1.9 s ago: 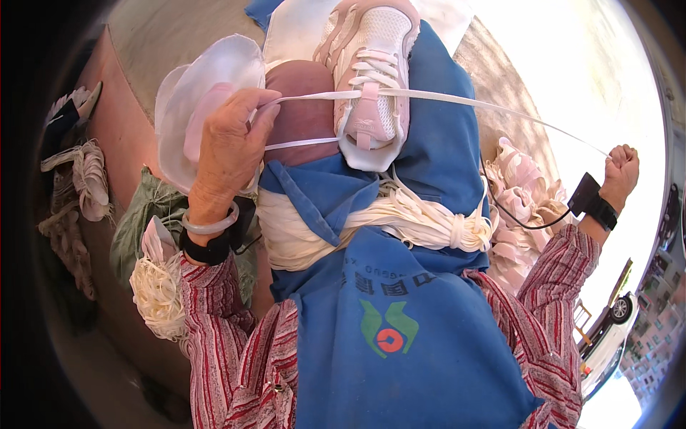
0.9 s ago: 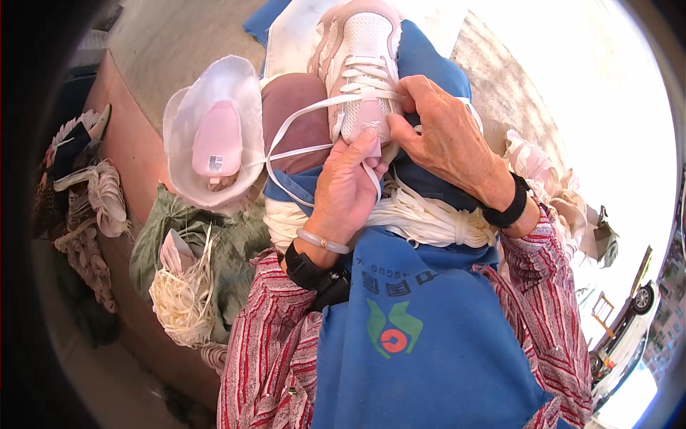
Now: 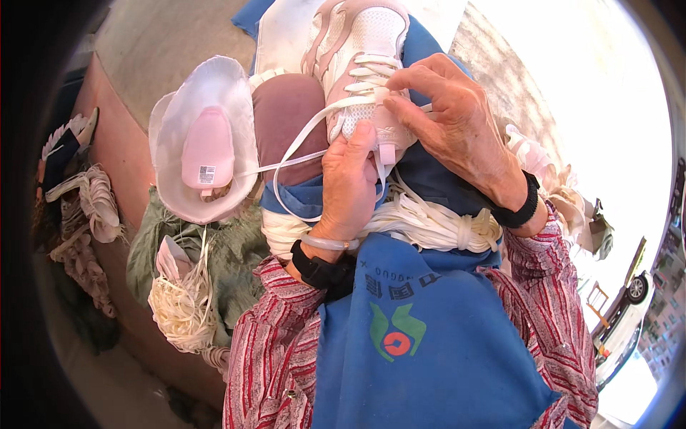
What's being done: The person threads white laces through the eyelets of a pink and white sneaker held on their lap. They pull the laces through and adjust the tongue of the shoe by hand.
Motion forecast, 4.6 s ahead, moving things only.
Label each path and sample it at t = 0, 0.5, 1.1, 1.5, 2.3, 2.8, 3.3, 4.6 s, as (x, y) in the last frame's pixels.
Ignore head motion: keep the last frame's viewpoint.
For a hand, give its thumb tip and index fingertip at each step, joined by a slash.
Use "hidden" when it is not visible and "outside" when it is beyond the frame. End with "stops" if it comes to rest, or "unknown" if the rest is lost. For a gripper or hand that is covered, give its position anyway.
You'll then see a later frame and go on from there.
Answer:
white shoelace: (370, 97) (354, 104) (356, 101) (361, 91) (362, 88) (381, 96) (383, 96) (374, 91)
left hand: (361, 123)/(385, 113) (362, 125)/(382, 113) (340, 140)/(341, 144) (355, 101)/(362, 82) (361, 82)/(367, 88) (358, 90)/(341, 101) (362, 97)/(354, 84) (315, 115)/(324, 109)
right hand: (401, 100)/(401, 86) (378, 101)/(386, 95) (382, 118)/(389, 115) (376, 101)/(385, 87) (380, 97)/(375, 87) (422, 110)/(419, 96) (475, 125)/(464, 111) (442, 120)/(442, 111)

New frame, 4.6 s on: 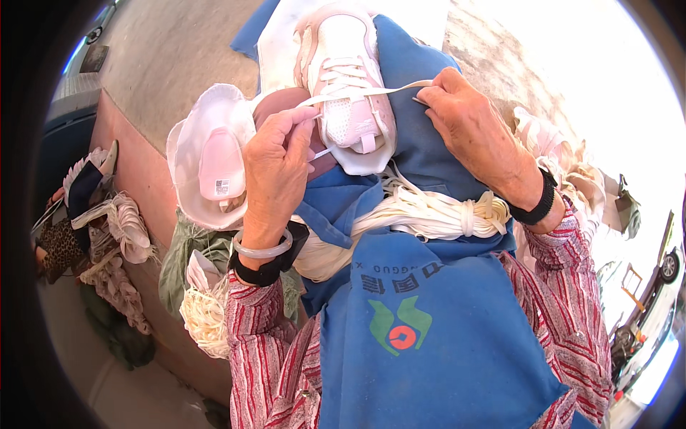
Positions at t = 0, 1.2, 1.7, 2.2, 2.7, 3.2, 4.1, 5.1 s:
pink and white sneaker upper: (347, 88) (347, 88) (355, 83) (361, 79) (356, 74) (357, 75) (355, 71) (352, 77)
white shoelace: (358, 92) (355, 92) (362, 83) (368, 75) (368, 68) (363, 69) (375, 72) (363, 66)
left hand: (307, 124)/(316, 117) (320, 107)/(319, 96) (336, 116)/(318, 91) (332, 104)/(332, 85) (330, 106)/(336, 85) (336, 99)/(340, 93) (342, 100)/(342, 95) (378, 180)/(362, 166)
right hand: (432, 108)/(430, 100) (402, 97)/(404, 96) (398, 120)/(408, 90) (419, 102)/(410, 85) (400, 108)/(397, 90) (394, 97)/(392, 86) (372, 212)/(375, 203) (424, 178)/(419, 167)

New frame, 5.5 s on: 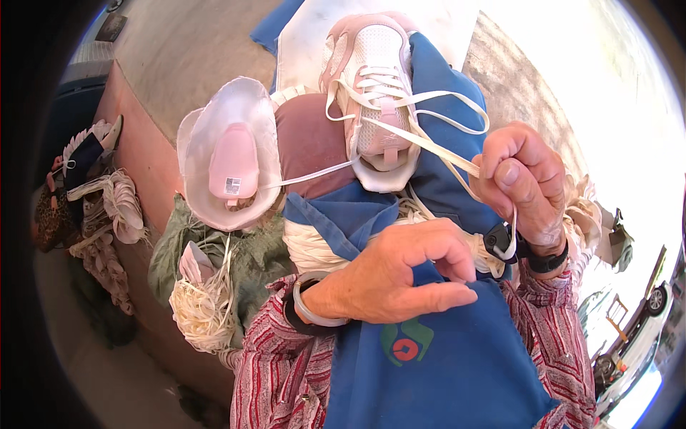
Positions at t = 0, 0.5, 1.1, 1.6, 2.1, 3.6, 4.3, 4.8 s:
left hand: (462, 294)/(463, 286) (357, 148)/(376, 163) (434, 199)/(435, 192) (329, 168)/(346, 183) (236, 162)/(250, 186) (229, 153)/(257, 172) (288, 147)/(292, 132) (298, 139)/(297, 131)
right hand: (496, 171)/(486, 169) (408, 250)/(397, 237) (399, 163)/(409, 162) (446, 143)/(445, 161) (473, 147)/(471, 147) (452, 173)/(447, 165) (489, 170)/(478, 150) (451, 163)/(449, 155)

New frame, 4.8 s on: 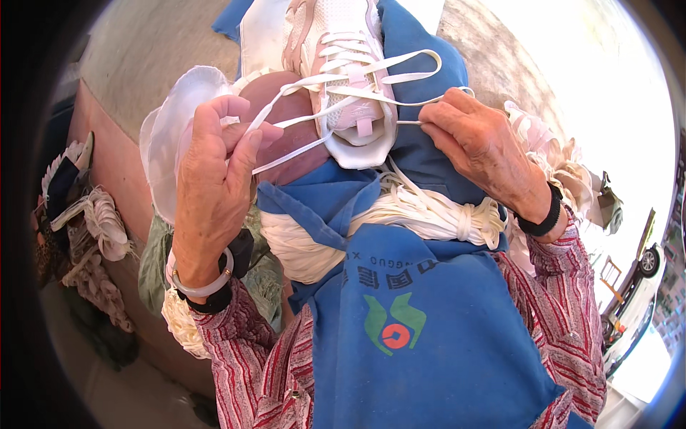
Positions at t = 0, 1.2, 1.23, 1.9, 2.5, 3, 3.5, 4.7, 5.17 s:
pink and white sneaker upper: (347, 75) (347, 75) (347, 75) (346, 73) (345, 63) (345, 60) (350, 57) (348, 57) (352, 53)
white shoelace: (354, 80) (346, 82) (344, 82) (348, 80) (352, 73) (354, 72) (359, 60) (351, 64) (291, 64)
left hand: (255, 125)/(253, 115) (294, 110)/(293, 109) (294, 109)/(294, 108) (314, 109)/(307, 98) (310, 108)/(314, 90) (322, 108)/(330, 98) (348, 62)/(341, 53) (407, 135)/(381, 131) (358, 141)/(368, 117)
right hand: (432, 133)/(430, 123) (408, 94)/(409, 90) (403, 94)/(407, 90) (398, 101)/(398, 99) (400, 107)/(402, 89) (387, 123)/(385, 102) (370, 96)/(378, 88) (362, 22)/(372, 19) (385, 9)/(374, 28)

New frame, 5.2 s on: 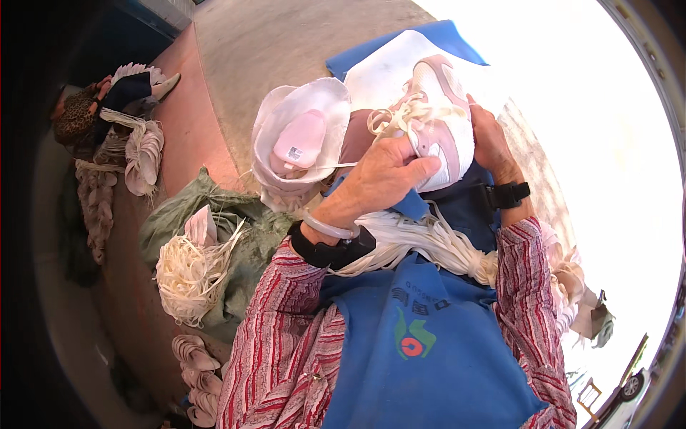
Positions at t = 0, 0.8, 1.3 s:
pink and white sneaker upper: (434, 123) (297, 154) (312, 148)
white shoelace: (401, 114) (265, 156) (280, 138)
left hand: (432, 161)/(436, 157) (276, 165)/(283, 176) (293, 150)/(297, 156)
right hand: (459, 104)/(448, 115) (442, 147)/(447, 133) (445, 147)/(447, 136)

